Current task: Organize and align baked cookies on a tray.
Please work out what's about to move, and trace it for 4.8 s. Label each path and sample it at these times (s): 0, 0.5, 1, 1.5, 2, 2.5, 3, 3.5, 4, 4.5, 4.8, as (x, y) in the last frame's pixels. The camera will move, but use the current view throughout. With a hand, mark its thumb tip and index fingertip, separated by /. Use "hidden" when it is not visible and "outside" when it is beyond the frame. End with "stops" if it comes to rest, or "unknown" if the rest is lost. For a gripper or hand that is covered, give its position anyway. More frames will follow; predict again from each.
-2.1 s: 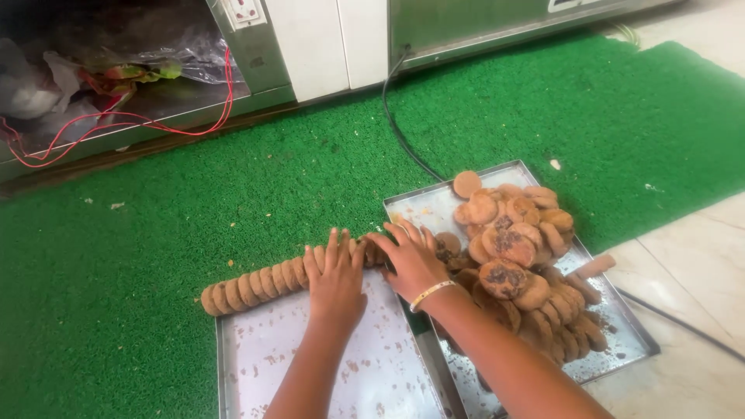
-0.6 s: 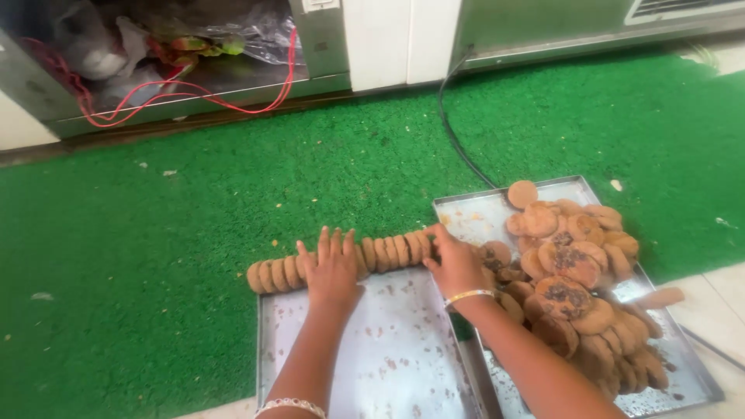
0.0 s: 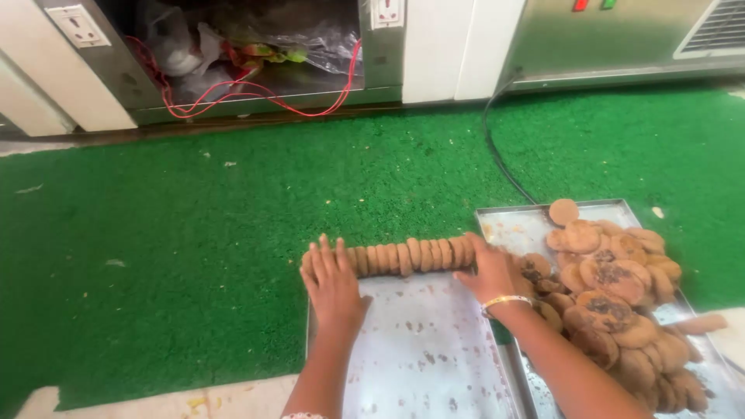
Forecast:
long row of upright cookies: (393, 258) (382, 264) (379, 266) (380, 265) (380, 265) (391, 262) (397, 259) stops
round cookie with dark chips: hidden hidden hidden hidden hidden hidden hidden hidden hidden (469, 263) (390, 298)
left hand: (368, 301)/(336, 239) (407, 288)/(412, 232) (401, 259)/(413, 240) (403, 268)/(413, 241) (410, 286)/(412, 235) (417, 291)/(422, 232) (488, 270)/(499, 260) (527, 282)/(518, 255) (525, 267)/(524, 249) (476, 253)/(464, 260) (394, 297)/(370, 293)
right hand: (458, 277)/(470, 233) (446, 282)/(440, 239) (442, 277)/(438, 238) (443, 277)/(438, 238) (449, 281)/(437, 234) (465, 280)/(476, 222) (533, 258)/(527, 242) (552, 267)/(547, 259) (540, 263)/(544, 249) (481, 264)/(482, 256) (383, 310)/(393, 287)

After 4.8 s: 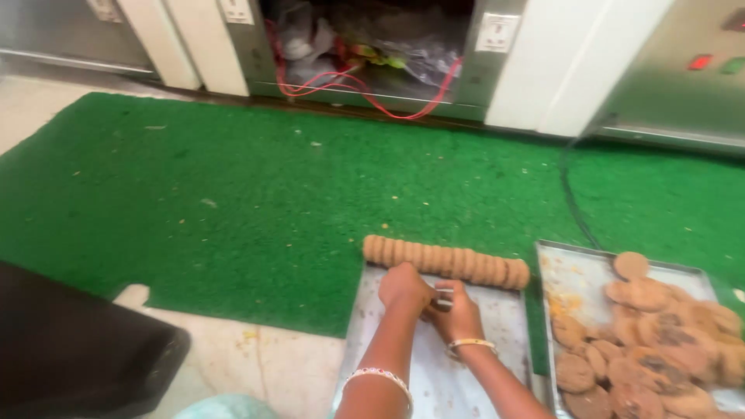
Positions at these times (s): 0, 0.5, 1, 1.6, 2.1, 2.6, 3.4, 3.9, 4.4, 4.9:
round cookie with dark chips: (431, 298) (374, 276) (377, 279) (370, 271) stops
round brown cookie: hidden hidden hidden hidden hidden hidden hidden (590, 315) (482, 288) (403, 282)
left hand: (438, 296)/(415, 287) (367, 267)/(360, 264) (376, 266)/(362, 267) (377, 256)/(354, 254) (467, 296)/(459, 294) (579, 321)/(575, 315) (567, 323)/(564, 307) (574, 328)/(574, 295) (488, 286)/(474, 285) (402, 276)/(391, 278)
right hand: (423, 305)/(438, 288) (374, 288)/(379, 274) (373, 277)/(382, 272) (383, 282)/(395, 271) (469, 298)/(470, 289) (591, 319)/(583, 307) (599, 321)/(591, 322) (606, 322)/(596, 306) (491, 296)/(502, 286) (406, 303)/(407, 278)

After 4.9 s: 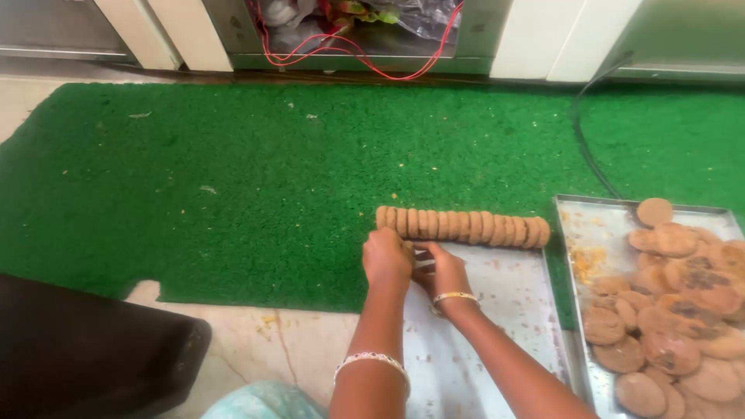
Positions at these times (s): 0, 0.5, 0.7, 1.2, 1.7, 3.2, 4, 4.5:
round brown cookie: (411, 251) (394, 250) (391, 253) (391, 250) (393, 249) (395, 247) (398, 253) (398, 253)
left hand: (409, 245)/(398, 248) (388, 246)/(377, 230) (373, 233)/(367, 244) (376, 239)/(377, 232) (385, 247)/(383, 230) (397, 258)/(376, 224) (540, 267)/(543, 244) (615, 268)/(625, 238)
right hand: (415, 273)/(414, 247) (398, 267)/(402, 247) (398, 263)/(402, 244) (392, 256)/(400, 242) (393, 256)/(401, 242) (396, 270)/(407, 245) (560, 269)/(560, 255) (657, 234)/(661, 235)

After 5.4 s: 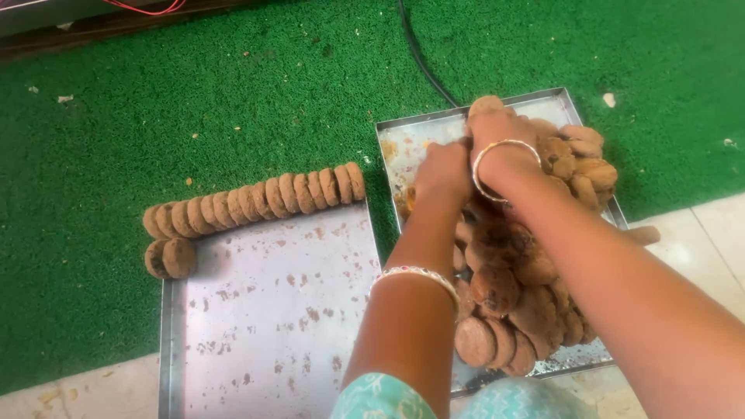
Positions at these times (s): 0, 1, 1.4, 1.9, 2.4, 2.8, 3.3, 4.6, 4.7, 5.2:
round brown cookie: hidden (452, 152) (361, 151) (274, 196) (199, 236) (205, 239) (201, 237) (199, 249) stops
left hand: (460, 163)/(468, 141) (438, 159)/(447, 132) (365, 148)/(354, 137) (218, 213)/(224, 206) (187, 230)/(201, 222) (191, 232)/(194, 215) (197, 227)/(194, 220) (354, 194)/(361, 170) (383, 180)/(390, 165) (443, 200)/(449, 170)
right hand: (478, 138)/(478, 136) (468, 150)/(464, 147) (358, 158)/(370, 145) (278, 190)/(297, 183) (218, 230)/(235, 233) (225, 235)/(217, 221) (228, 241)/(211, 219) (367, 189)/(368, 176) (397, 186)/(398, 169) (470, 168)/(466, 156)

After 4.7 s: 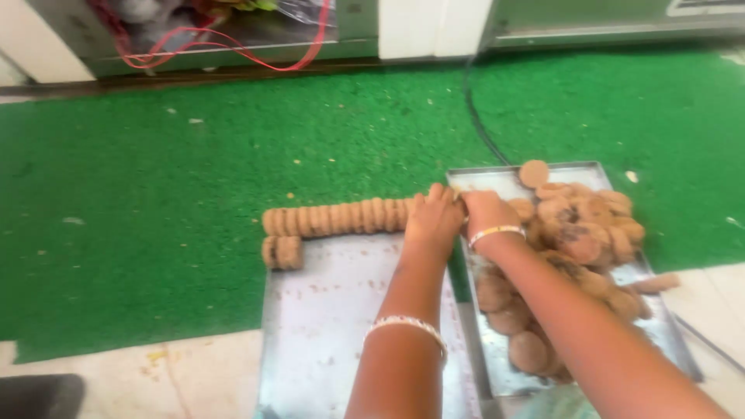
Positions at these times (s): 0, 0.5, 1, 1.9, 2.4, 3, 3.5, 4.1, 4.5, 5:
round brown cookie: (520, 211) (512, 212) (512, 215) (384, 224) (326, 254) (316, 256) (312, 253) (315, 249) (319, 243) hidden
left hand: (450, 218)/(456, 207) (494, 243)/(499, 218) (502, 233)/(502, 209) (366, 225)/(378, 216) (305, 252)/(322, 245) (291, 253)/(299, 232) (295, 244)/(297, 238) (296, 244)/(300, 239) (296, 251)/(298, 240) (298, 245)/(299, 236)
right hand: (464, 223)/(465, 210) (520, 218)/(516, 208) (522, 214)/(509, 199) (381, 231)/(387, 213) (321, 262)/(335, 246) (314, 261)/(326, 248) (310, 256)/(319, 247) (320, 248)/(329, 245) (339, 247)/(340, 241) (333, 251)/(336, 250)

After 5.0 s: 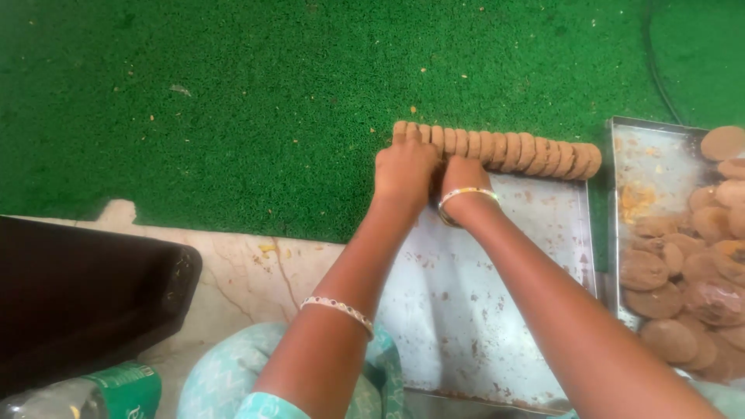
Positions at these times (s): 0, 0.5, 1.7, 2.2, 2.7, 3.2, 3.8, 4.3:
left hand: (422, 167)/(423, 157) (422, 164)/(423, 149) (418, 171)/(423, 157) (430, 176)/(437, 149) (500, 219)/(504, 204) (620, 262)/(606, 240) (613, 272)/(615, 247) (634, 262)/(630, 241)
right hand: (451, 181)/(452, 181) (441, 180)/(444, 179) (491, 219)/(478, 182) (482, 233)/(476, 185) (513, 220)/(513, 213) (662, 234)/(658, 219) (667, 264)/(648, 243) (668, 273)/(645, 236)

